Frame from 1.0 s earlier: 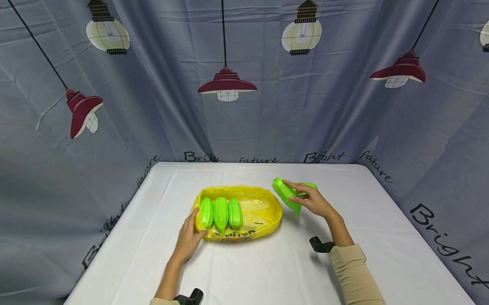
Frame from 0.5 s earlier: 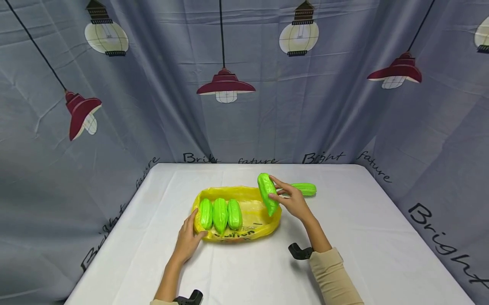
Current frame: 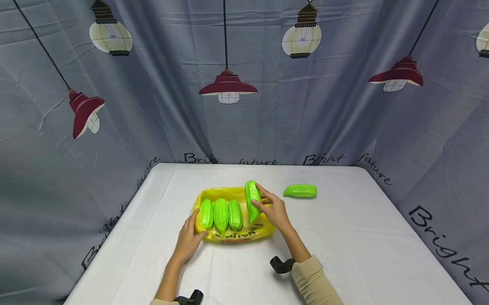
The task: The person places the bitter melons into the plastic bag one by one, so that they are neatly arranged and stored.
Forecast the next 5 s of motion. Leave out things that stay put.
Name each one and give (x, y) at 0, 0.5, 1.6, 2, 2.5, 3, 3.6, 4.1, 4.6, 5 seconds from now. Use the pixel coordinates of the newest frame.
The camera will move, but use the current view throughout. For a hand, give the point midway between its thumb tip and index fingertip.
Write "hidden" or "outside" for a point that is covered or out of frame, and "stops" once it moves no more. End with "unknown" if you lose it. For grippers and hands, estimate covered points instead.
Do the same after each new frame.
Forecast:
green bitter melon: (253, 201) (250, 212) stops
right hand: (259, 193) (254, 203) (253, 206) (253, 206) (256, 203) (277, 184) (303, 183) (305, 194) stops

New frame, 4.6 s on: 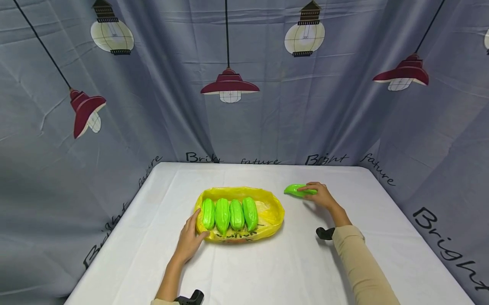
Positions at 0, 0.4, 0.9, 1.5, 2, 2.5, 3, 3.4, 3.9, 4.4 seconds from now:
green bitter melon: (301, 191) (301, 192) (305, 194) (298, 195) (277, 195) (267, 207) (265, 210) stops
right hand: (307, 194) (307, 195) (309, 192) (301, 193) (281, 196) (268, 206) (267, 209) stops

